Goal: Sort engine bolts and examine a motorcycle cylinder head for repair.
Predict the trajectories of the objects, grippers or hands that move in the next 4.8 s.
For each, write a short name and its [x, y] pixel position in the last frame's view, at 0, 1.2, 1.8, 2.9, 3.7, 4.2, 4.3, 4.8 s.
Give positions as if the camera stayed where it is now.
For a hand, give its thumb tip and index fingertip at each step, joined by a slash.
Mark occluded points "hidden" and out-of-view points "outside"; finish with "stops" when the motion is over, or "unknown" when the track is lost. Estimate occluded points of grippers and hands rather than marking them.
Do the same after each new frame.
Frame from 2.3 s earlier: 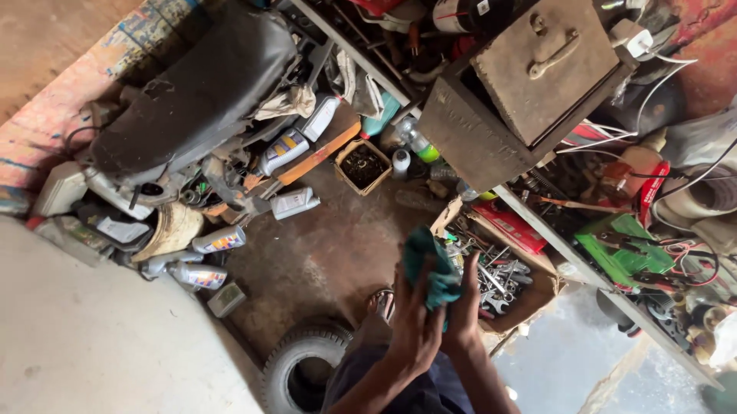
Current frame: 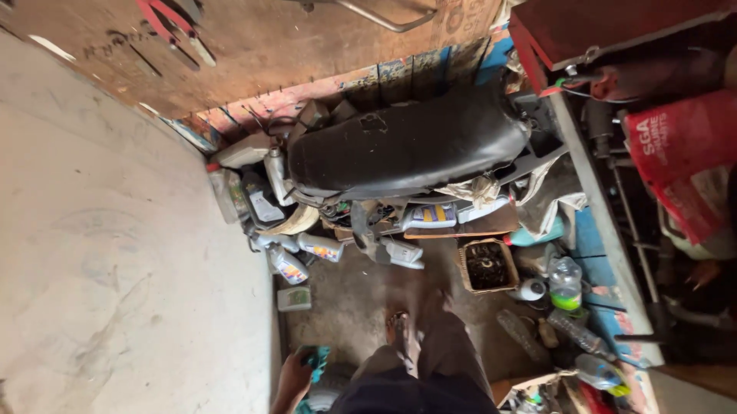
teal cloth rag: [316, 368] [311, 333] [462, 170] [450, 149] [450, 134] [437, 136] [436, 137] [399, 127]
black motorcycle seat: [409, 144] [423, 152] [414, 126] [444, 157] [424, 144] [410, 148] [406, 149] [367, 173]
finned metal cylinder head: hidden hidden hidden hidden hidden [487, 204] [488, 209] [485, 275]
left hand: [311, 365]/[317, 353] [314, 329]/[313, 330] [481, 158]/[458, 164] [487, 101]/[459, 110] [482, 91]/[453, 101] [470, 94]/[443, 99] [467, 96]/[440, 101] [431, 82]/[404, 94]
right hand: [548, 379]/[546, 329] [510, 147]/[531, 154] [492, 143]/[504, 146] [487, 231]/[490, 226] [482, 170]/[497, 165] [514, 201]/[505, 209] [512, 211]/[503, 216] [513, 288]/[493, 272]

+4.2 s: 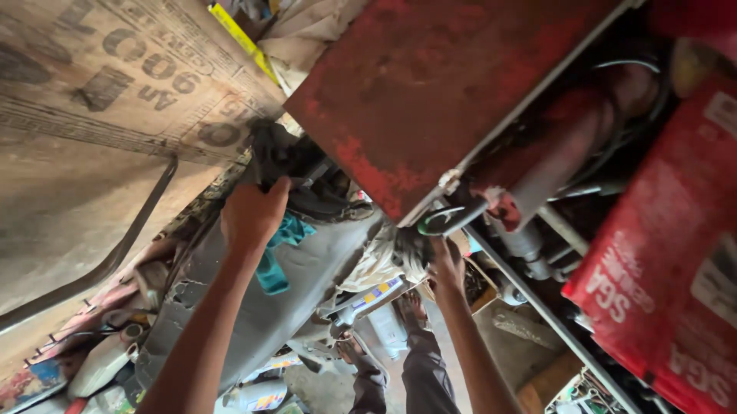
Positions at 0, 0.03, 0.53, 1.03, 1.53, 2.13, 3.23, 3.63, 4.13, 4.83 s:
teal cloth rag: [280, 251] [281, 250] [255, 233] outside outside outside outside outside outside outside
black motorcycle seat: [253, 287] [251, 289] [249, 308] [349, 301] [349, 301] [349, 301] hidden hidden hidden hidden
finned metal cylinder head: [412, 250] [417, 253] [440, 370] outside outside outside outside outside outside outside
left hand: [286, 180]/[264, 196] [286, 181]/[264, 198] [254, 165]/[239, 189] outside outside outside outside outside outside outside
right hand: [437, 236]/[438, 237] [442, 248]/[441, 246] [480, 373]/[449, 357] outside outside outside outside outside outside outside

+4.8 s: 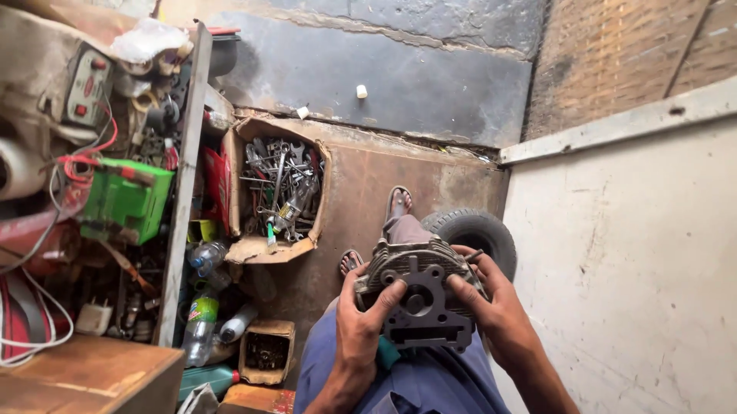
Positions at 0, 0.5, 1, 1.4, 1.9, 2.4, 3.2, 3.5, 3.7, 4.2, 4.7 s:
teal cloth rag: [387, 352] [437, 235] [429, 123] [389, 32] outside outside outside outside outside outside outside
finned metal cylinder head: [419, 297] [476, 202] [483, 106] [453, 78] [459, 5] outside outside outside outside outside outside
left hand: [400, 286]/[384, 264] [474, 167]/[434, 162] [478, 50]/[452, 71] outside/[452, 28] outside outside outside outside outside outside outside
right hand: [451, 282]/[449, 252] [509, 202]/[486, 188] [535, 106]/[506, 114] [517, 95]/[493, 121] outside outside outside outside outside outside outside

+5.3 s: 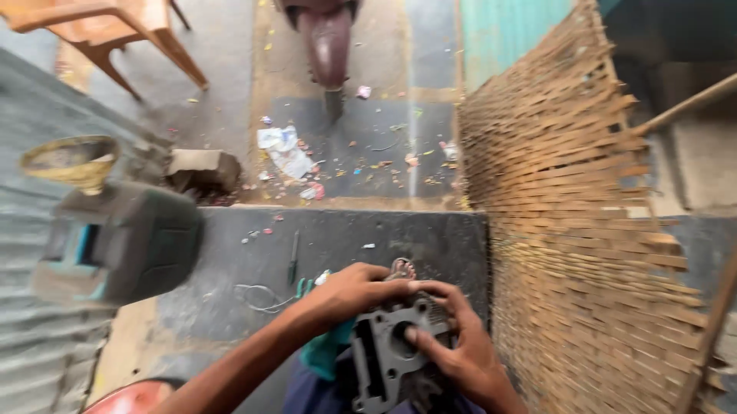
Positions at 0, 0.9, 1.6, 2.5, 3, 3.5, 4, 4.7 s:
teal cloth rag: [325, 351] [332, 337] [329, 336] [327, 339] [328, 339] [331, 340] [330, 346] [318, 354]
finned metal cylinder head: [401, 345] [403, 332] [396, 328] [398, 331] [398, 329] [401, 331] [401, 335] [366, 322]
steel engine valve: hidden [536, 328] [442, 343] [434, 363] [411, 332] [403, 329] [407, 323] hidden
left hand: [410, 286]/[399, 301] [409, 282]/[397, 287] [398, 274]/[396, 288] [403, 281]/[396, 295] [405, 280]/[394, 295] [400, 258]/[399, 288] [392, 254]/[393, 293] [340, 272]/[358, 285]
right hand: [406, 337]/[413, 288] [584, 392]/[570, 391] [449, 378]/[453, 364] [450, 380]/[451, 361] [423, 350]/[419, 333] [414, 346]/[407, 336] [421, 339]/[414, 325] [445, 333]/[434, 308]

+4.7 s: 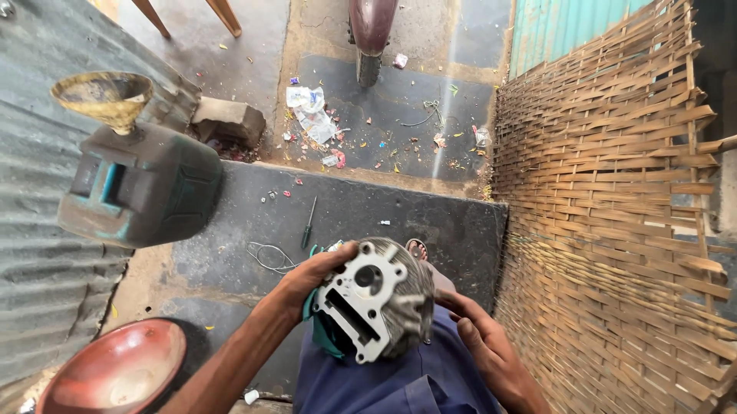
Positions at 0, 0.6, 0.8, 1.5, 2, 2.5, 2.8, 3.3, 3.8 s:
teal cloth rag: [322, 328] [378, 334] [379, 343] [342, 354] [343, 335] [334, 327] [334, 321] [340, 321] [343, 320]
finned metal cylinder head: [374, 299] [420, 259] [426, 252] [434, 323] [434, 313] [425, 312] [431, 315] stops
left hand: [351, 246]/[368, 259] [375, 271]/[359, 232] [382, 313]/[365, 273] [410, 290]/[410, 274] [416, 305]/[401, 272] [411, 294]/[413, 258] [408, 326]/[411, 269] [427, 317]/[429, 259] [426, 311]/[431, 263]
right hand: [459, 320]/[445, 290] [451, 281]/[434, 256] [473, 266]/[441, 256] [473, 342]/[444, 272] [456, 317]/[462, 260] [434, 326]/[454, 261] [447, 331]/[454, 273] [451, 310]/[445, 271] [446, 304]/[443, 270]

